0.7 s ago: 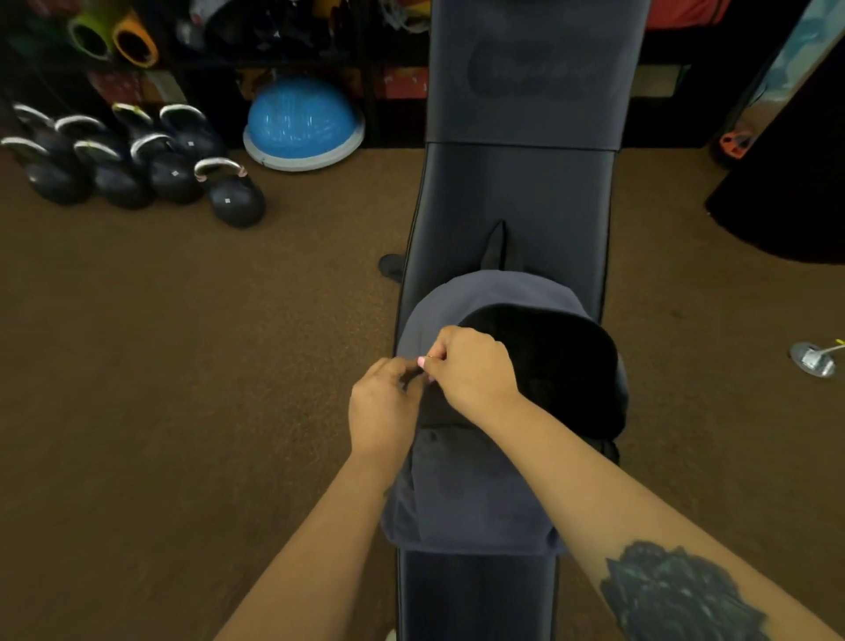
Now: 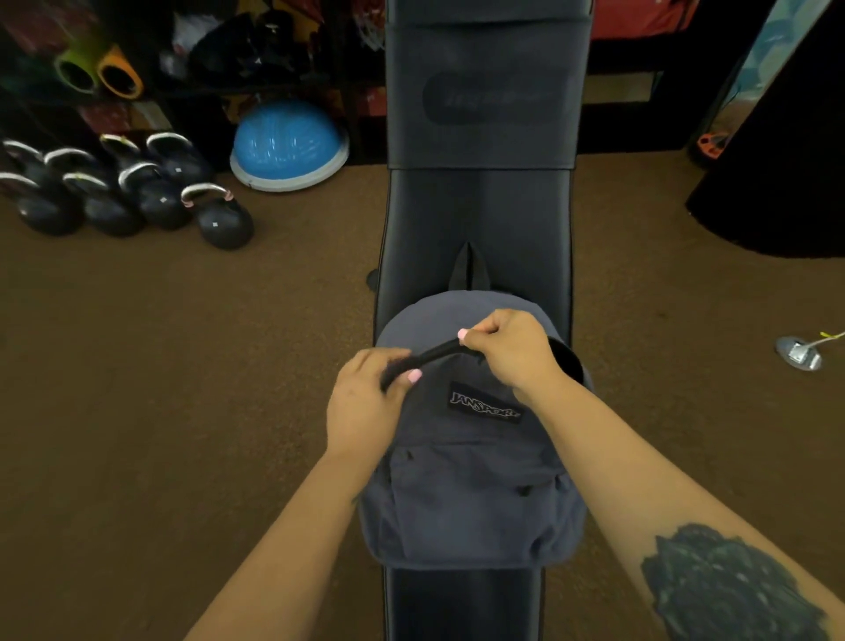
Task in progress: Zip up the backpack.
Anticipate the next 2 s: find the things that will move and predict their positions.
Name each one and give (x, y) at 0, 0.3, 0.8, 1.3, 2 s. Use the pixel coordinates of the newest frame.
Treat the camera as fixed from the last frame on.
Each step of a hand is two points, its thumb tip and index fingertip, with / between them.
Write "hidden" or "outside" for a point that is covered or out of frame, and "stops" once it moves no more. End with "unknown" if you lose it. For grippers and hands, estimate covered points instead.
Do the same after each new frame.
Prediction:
gray-blue JanSport backpack: (473, 434) (480, 433) (491, 429) (497, 428) (490, 426)
left hand: (414, 369)/(407, 352) (452, 346)/(450, 336) (472, 343)/(470, 328) (522, 336)/(518, 334) (521, 328)/(518, 327)
right hand: (460, 330)/(473, 352) (461, 328)/(470, 342) (537, 329)/(545, 341) (559, 336)/(565, 348) (593, 411)/(592, 414)

